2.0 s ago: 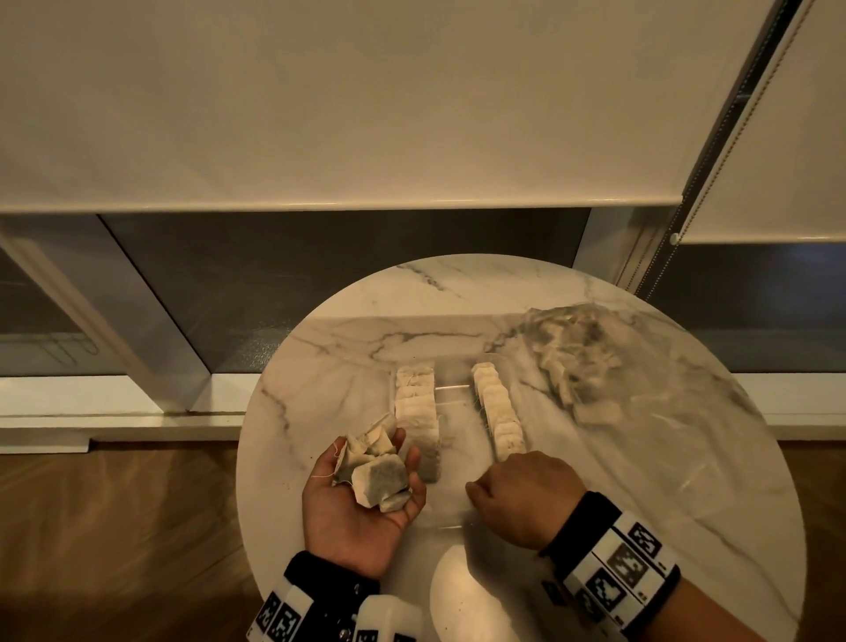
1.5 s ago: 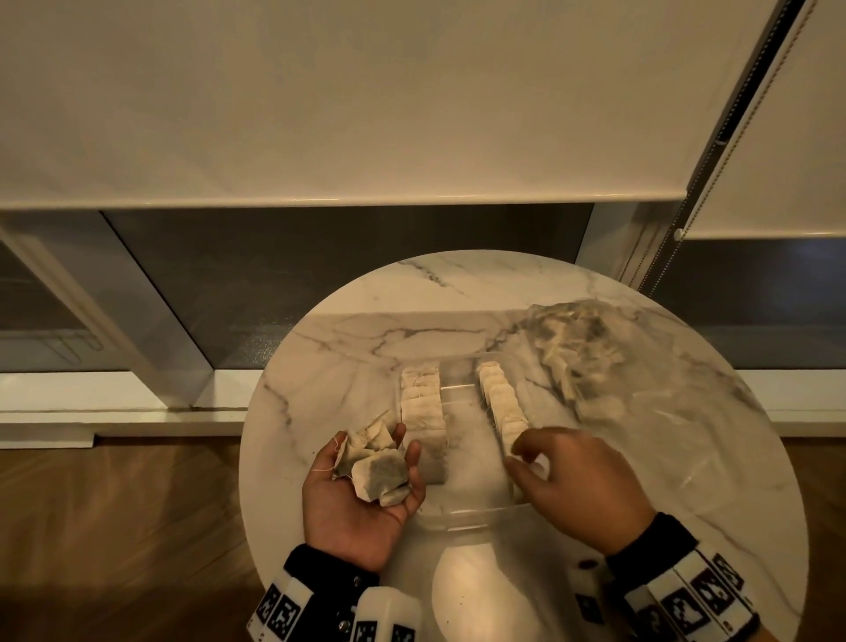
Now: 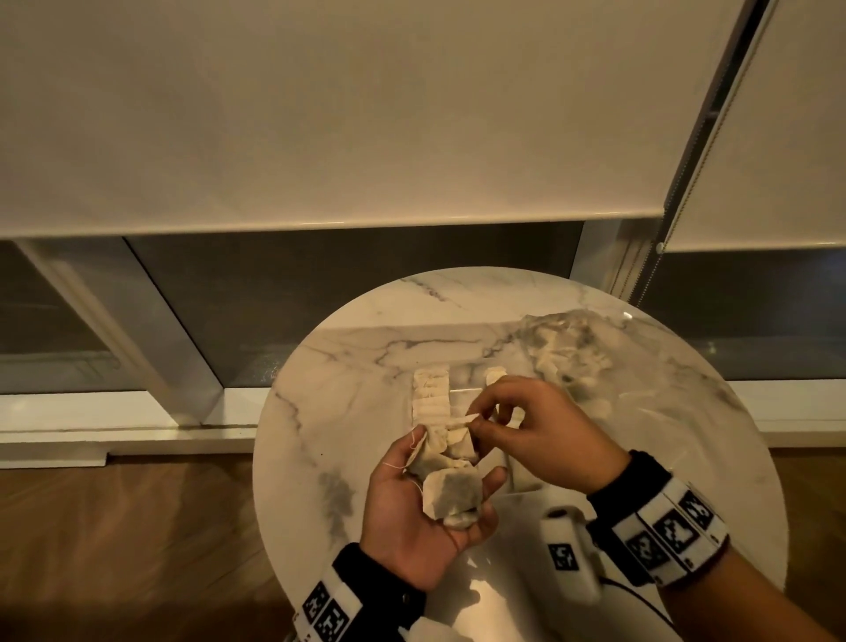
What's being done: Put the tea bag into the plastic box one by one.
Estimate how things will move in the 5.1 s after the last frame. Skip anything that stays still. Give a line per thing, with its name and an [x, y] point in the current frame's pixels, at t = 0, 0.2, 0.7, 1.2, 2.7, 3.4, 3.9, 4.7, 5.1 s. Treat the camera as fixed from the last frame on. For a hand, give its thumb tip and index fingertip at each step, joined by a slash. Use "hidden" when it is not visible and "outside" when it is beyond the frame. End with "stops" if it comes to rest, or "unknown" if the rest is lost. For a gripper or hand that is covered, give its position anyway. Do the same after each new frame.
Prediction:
small bunch of tea bags: [444, 474] [429, 470] [368, 463] [343, 479] [350, 484] [347, 481] [392, 447] [416, 451] [411, 459]
white tea bag: [459, 438] [468, 412] [475, 387] [470, 376] stops
white tea bag: [451, 492] [433, 491] [375, 481] [349, 492] [359, 500] [354, 497] [404, 464] [432, 476] [440, 434]
left hand: [433, 429]/[482, 429] [417, 429]/[467, 428] [357, 429]/[394, 423] [333, 454]/[361, 446] [335, 457]/[365, 450] [332, 453]/[361, 446] [374, 419]/[414, 409] [410, 428]/[448, 424] [400, 426]/[439, 423]
right hand: [473, 424]/[471, 425] [475, 401]/[476, 403] [487, 376]/[465, 368] [472, 369]/[474, 366] [480, 375]/[491, 368] [469, 346]/[486, 346] [422, 446]/[414, 433] [423, 460]/[435, 461] [449, 412]/[436, 393]

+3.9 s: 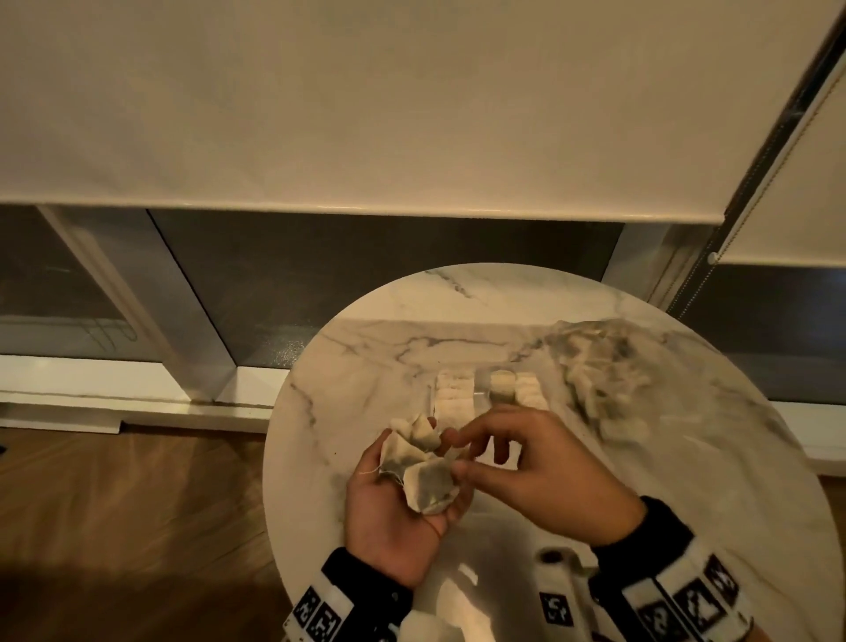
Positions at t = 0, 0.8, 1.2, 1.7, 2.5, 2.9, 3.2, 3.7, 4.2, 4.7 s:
small bunch of tea bags: [416, 462] [441, 467] [436, 477] [392, 475] [365, 474] [367, 475] [369, 475] [373, 471] [427, 463] [457, 481]
white tea bag: [430, 483] [462, 503] [475, 459] [510, 416] [504, 401] [501, 395] stops
white tea bag: hidden hidden hidden [384, 469] [358, 470] [359, 470] [360, 470] [366, 467] [422, 463] [459, 476]
left hand: [399, 430]/[442, 422] [437, 443]/[477, 440] [426, 439]/[469, 440] [383, 442]/[420, 439] [357, 445]/[386, 440] [357, 446]/[390, 440] [359, 444]/[390, 440] [364, 439]/[396, 433] [413, 430]/[454, 427] [447, 447]/[488, 448]
right hand: [454, 469]/[445, 454] [457, 489]/[469, 491] [485, 433]/[473, 411] [523, 394]/[516, 388] [515, 386]/[508, 384] [513, 376]/[507, 376] [520, 363]/[502, 367] [518, 383]/[502, 388] [458, 485]/[453, 482] [458, 482]/[447, 439]

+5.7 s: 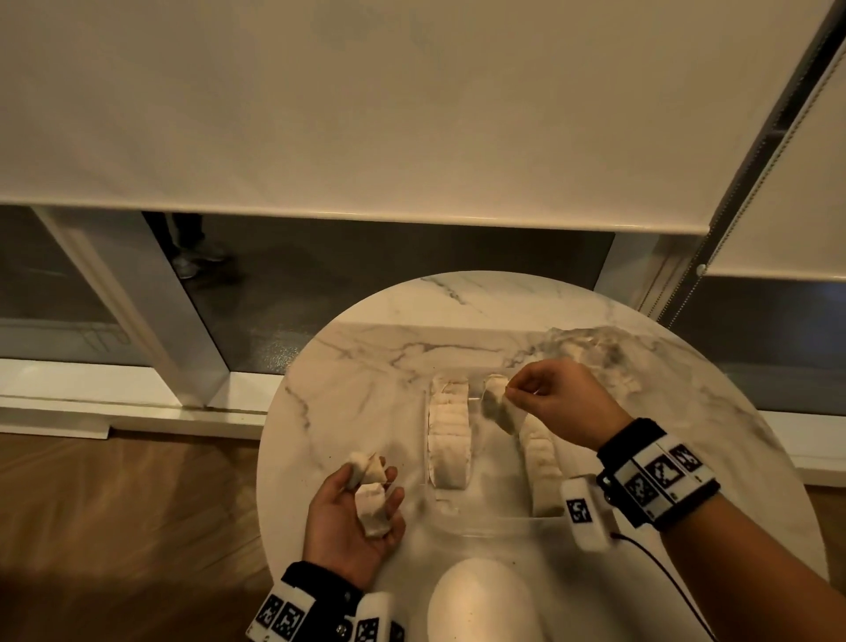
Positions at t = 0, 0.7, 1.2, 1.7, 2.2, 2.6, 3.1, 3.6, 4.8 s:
small bunch of tea bags: [369, 490] [368, 484] [373, 479] [430, 475] [489, 506] [459, 500] [430, 492] [366, 495] [363, 497]
white tea bag: [374, 470] [371, 461] [377, 455] [438, 452] [509, 481] [507, 472] [512, 413] [507, 397] [495, 406]
white tea bag: hidden hidden hidden hidden hidden [465, 457] [435, 451] [361, 465] [358, 467]
white tea bag: [371, 508] [371, 500] [376, 496] [429, 499] [487, 530] [458, 520] [427, 508] [368, 507] [365, 508]
left hand: [359, 462]/[386, 457] [355, 457]/[388, 454] [360, 450]/[391, 447] [416, 441]/[459, 448] [493, 464]/[522, 475] [461, 458]/[486, 463] [432, 454]/[463, 466] [368, 462]/[388, 466] [364, 465]/[385, 469]
right hand: [509, 393]/[507, 396] [502, 391]/[498, 391] [496, 376]/[494, 371] [486, 428]/[480, 429] [511, 467]/[509, 462] [515, 452]/[521, 458] [515, 405]/[517, 406] [509, 392]/[510, 391] [508, 389]/[504, 397]

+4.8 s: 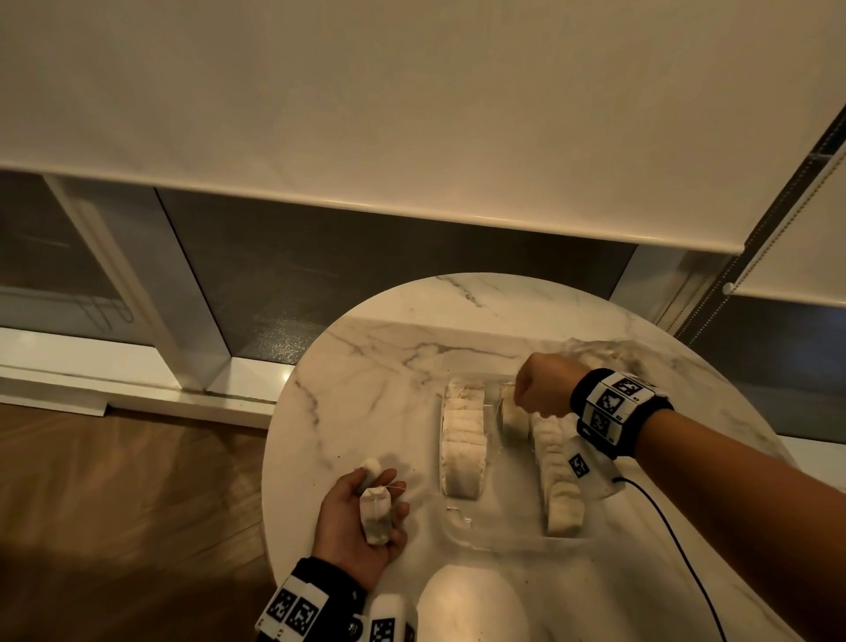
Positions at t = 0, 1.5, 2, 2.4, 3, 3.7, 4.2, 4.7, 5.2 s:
white tea bag: [514, 417] [540, 428] [540, 428] [540, 428] hidden hidden hidden hidden hidden
white tea bag: [370, 471] [501, 485] [509, 470] [505, 464] [497, 457] [519, 421] [515, 432] stops
white tea bag: [375, 515] [453, 547] hidden hidden hidden [368, 515] stops
left hand: [376, 469]/[397, 475] [457, 474]/[496, 506] [484, 494]/[496, 506] [484, 485]/[490, 491] [451, 479]/[458, 484] [370, 472]/[385, 476] [373, 472]/[387, 474] [373, 472]/[387, 476] [390, 473]/[392, 470]
right hand: [528, 400]/[523, 407] [518, 477]/[513, 480] [529, 466]/[528, 450] [533, 462]/[522, 444] [521, 455]/[527, 461] [524, 417]/[525, 421] [524, 426]/[526, 424] [530, 407]/[523, 404] [516, 394]/[509, 392]

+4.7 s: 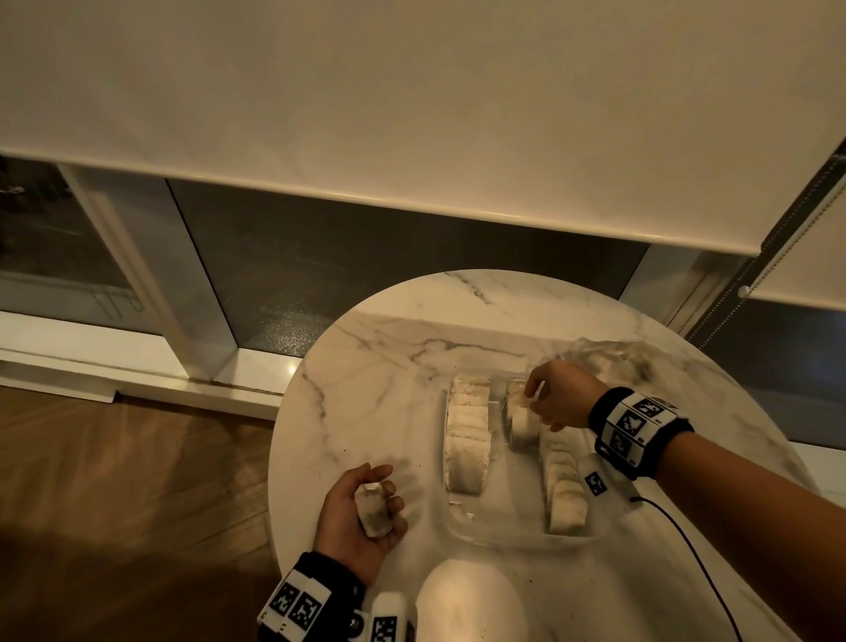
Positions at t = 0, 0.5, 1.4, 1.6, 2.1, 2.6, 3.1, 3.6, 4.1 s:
white tea bag: [373, 510] [378, 510] [495, 486] [505, 480] [515, 499] [555, 421] [521, 432] [516, 442] [516, 452]
clear plastic box: [516, 459] [516, 459] [516, 459] [516, 459] [516, 459] [505, 464] [497, 463] stops
left hand: [379, 467]/[393, 471] [397, 468]/[399, 466] [506, 462]/[523, 454] [517, 478]/[523, 473] [531, 491]/[529, 497] [439, 464]/[439, 467] [427, 476]/[419, 466] [426, 476]/[419, 479] [438, 496]/[424, 523]
right hand: [538, 406]/[531, 403] [525, 393]/[518, 391] [518, 476]/[508, 485] [533, 472]/[527, 477] [535, 487]/[536, 493] [572, 413]/[568, 421] [530, 422]/[534, 424] [525, 432]/[528, 428] [569, 415]/[570, 417]

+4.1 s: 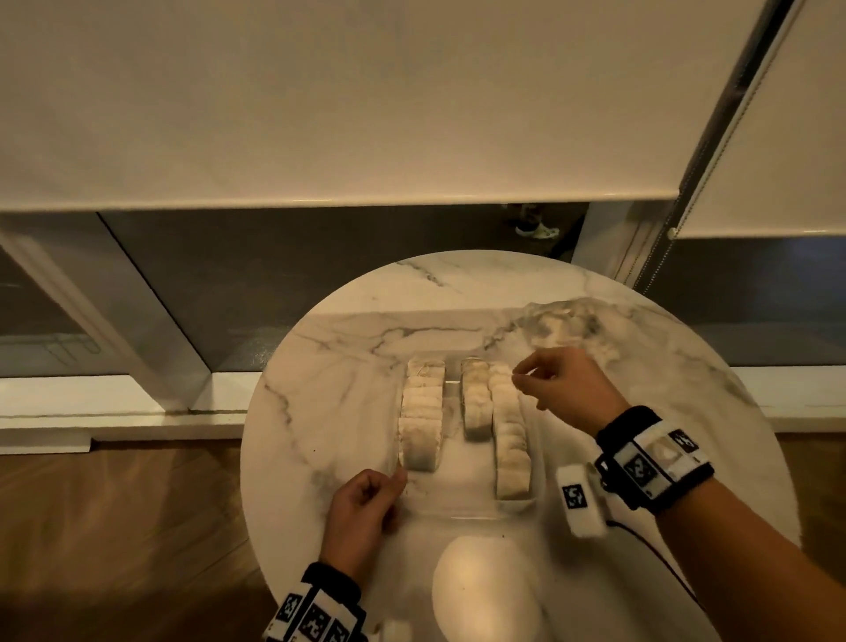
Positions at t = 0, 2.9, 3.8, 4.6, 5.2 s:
large bunch of tea bags: hidden [574, 345] [738, 411] [760, 232] [565, 325]
clear plastic bag of tea bags: [605, 351] [644, 360] [615, 374] [615, 374] hidden
left hand: [403, 474]/[393, 503] [603, 428]/[623, 406] [604, 432]/[603, 397] [573, 431]/[628, 474] [476, 413]/[523, 418]
right hand: [515, 376]/[516, 378] [575, 355]/[575, 348] [713, 421]/[695, 404] [764, 257]/[697, 215] [553, 346]/[521, 314]

